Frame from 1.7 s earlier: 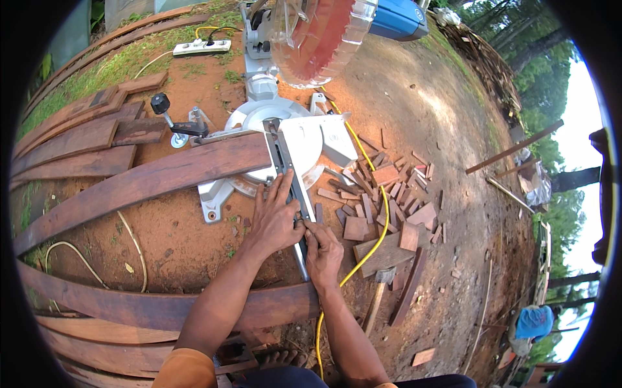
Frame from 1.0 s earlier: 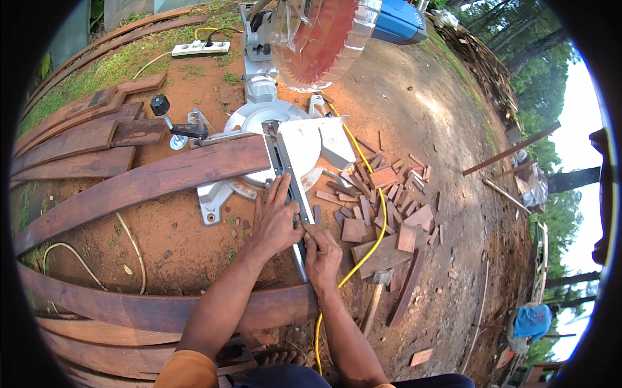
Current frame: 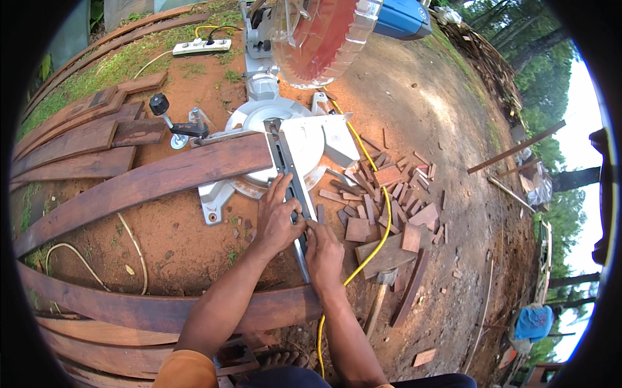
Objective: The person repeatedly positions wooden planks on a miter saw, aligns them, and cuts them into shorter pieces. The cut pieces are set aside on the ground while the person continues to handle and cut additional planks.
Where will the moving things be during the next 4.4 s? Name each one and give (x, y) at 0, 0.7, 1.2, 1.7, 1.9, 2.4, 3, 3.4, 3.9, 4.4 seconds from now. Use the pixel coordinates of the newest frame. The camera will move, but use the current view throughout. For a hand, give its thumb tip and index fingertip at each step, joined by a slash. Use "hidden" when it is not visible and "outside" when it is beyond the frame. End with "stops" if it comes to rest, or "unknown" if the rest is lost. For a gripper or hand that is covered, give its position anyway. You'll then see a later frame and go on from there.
left hand: (299, 218)/(295, 215) (297, 217)/(294, 213) (296, 217)/(294, 213) (293, 216)/(293, 213) (293, 215)/(291, 212) (247, 262)/(233, 235) (260, 318)/(237, 275) (260, 317)/(237, 275) outside/(201, 374) (209, 386)/(203, 372)
right hand: (313, 233)/(311, 221) (312, 233)/(311, 225) (313, 234)/(311, 223) (312, 237)/(308, 224) (311, 236)/(307, 224) (316, 226)/(312, 225) (403, 281)/(403, 272) (392, 324)/(382, 300) (365, 335)/(358, 327) (392, 329)/(390, 317)

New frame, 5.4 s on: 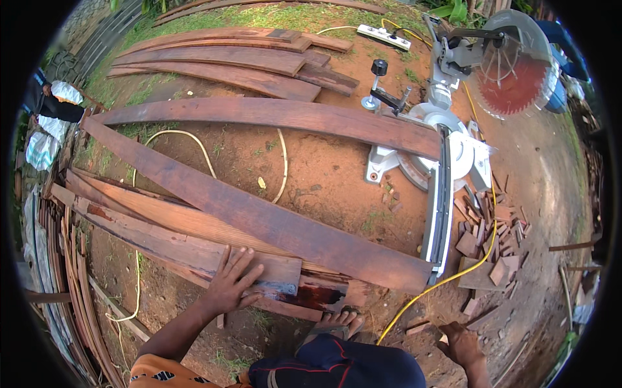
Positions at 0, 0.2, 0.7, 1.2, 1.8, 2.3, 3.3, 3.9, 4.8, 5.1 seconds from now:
long dark reddish-brown plank: (238, 210) (238, 210) (238, 210) (290, 231) (352, 253) (186, 181) (287, 126) (299, 102) (352, 113) (345, 104)
weathered plank with dark stains: (170, 246) (171, 239) (177, 240) hidden hidden (146, 230) stops
left hand: (259, 296)/(262, 267) (248, 277)/(235, 239) (253, 275)/(242, 248) unknown
right hand: (435, 347)/(442, 331) (429, 366)/(436, 347) (428, 300)/(431, 279) (397, 267)/(406, 236) (390, 250)/(399, 218) (392, 274)/(369, 245) (403, 185)/(389, 141) (430, 172)/(447, 146) (435, 175)/(442, 156) (485, 181)/(485, 171)

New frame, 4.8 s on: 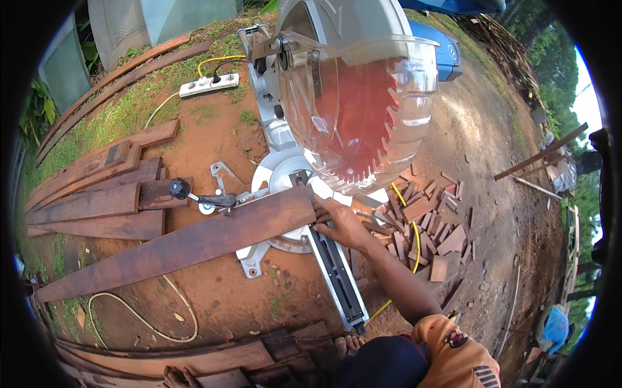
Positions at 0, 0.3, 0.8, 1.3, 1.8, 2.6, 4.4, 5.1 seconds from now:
long dark reddish-brown plank: (190, 246) (176, 249) (157, 254) (150, 265) (138, 270) (133, 271) (130, 271) (137, 268)
blue and silver miter saw: (330, 136) (330, 136) (329, 104) (330, 192) (339, 224) (338, 211) (338, 202) (336, 209)
left hand: (186, 368)/(172, 368) (179, 373)/(168, 365) (192, 288)/(157, 248) (227, 260)/(195, 208) (226, 255)/(201, 218) (228, 254)/(203, 216) stops
right hand: (317, 226)/(315, 199) (371, 219)/(365, 208) outside (440, 230)/(441, 191) (424, 297)/(428, 277) (423, 298)/(429, 277) (422, 291)/(427, 270) (425, 301)/(431, 278)

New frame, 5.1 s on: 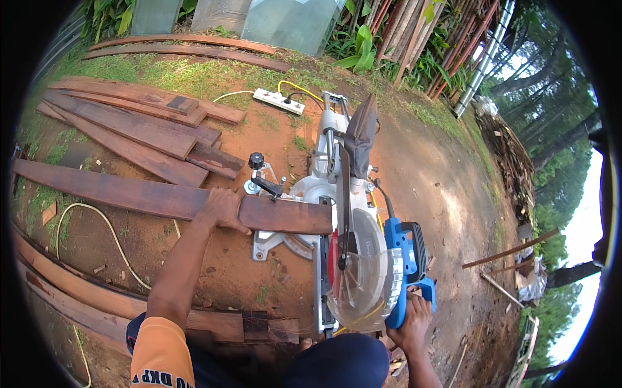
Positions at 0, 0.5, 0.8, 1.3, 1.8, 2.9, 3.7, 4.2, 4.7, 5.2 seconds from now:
long dark reddish-brown plank: (165, 200) (167, 199) (158, 198) (151, 196) (144, 196) (144, 195) (180, 212) (166, 248) (155, 245) (137, 239)
blue and silver miter saw: (350, 229) (350, 231) (350, 240) (351, 241) (349, 226) (342, 192) (362, 172) stops
left hand: (245, 234)/(239, 197) (246, 234)/(241, 192) (240, 232)/(238, 185) (237, 231)/(231, 198) (240, 230)/(233, 200) (239, 229)/(233, 194) (207, 243)/(213, 216) (209, 281)/(217, 246) (215, 281)/(222, 245) (222, 279)/(227, 241)
right hand: (393, 316)/(402, 297) (391, 315)/(401, 297) (387, 328)/(399, 310) (387, 333)/(398, 321) (391, 310)/(400, 298) (388, 248)/(400, 239) (350, 295)/(354, 287) (323, 243)/(328, 231) (322, 216)/(322, 209) (328, 208)/(330, 208)

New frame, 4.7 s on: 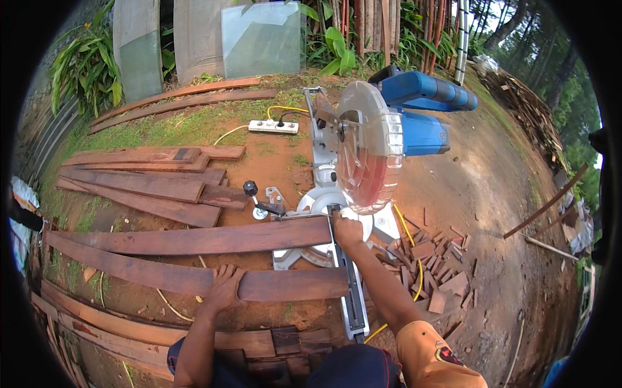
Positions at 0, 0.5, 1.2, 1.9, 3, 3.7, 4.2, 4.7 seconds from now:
long dark reddish-brown plank: (185, 280) (165, 279) (186, 280) (183, 279) (156, 293) (136, 267) (163, 245) (99, 229)
left hand: (246, 304)/(246, 271) (252, 302)/(250, 266) (248, 304)/(247, 269) (248, 305)/(248, 269) (161, 285)/(170, 282) (198, 286)/(198, 280) (187, 278)/(179, 278) unknown
right hand: (339, 224)/(338, 217) (342, 214)/(344, 214) (344, 222)/(346, 221) (346, 211)/(351, 212) (384, 311)/(379, 279) (416, 350)/(421, 309) (379, 324)/(376, 290) (166, 221)/(155, 187)

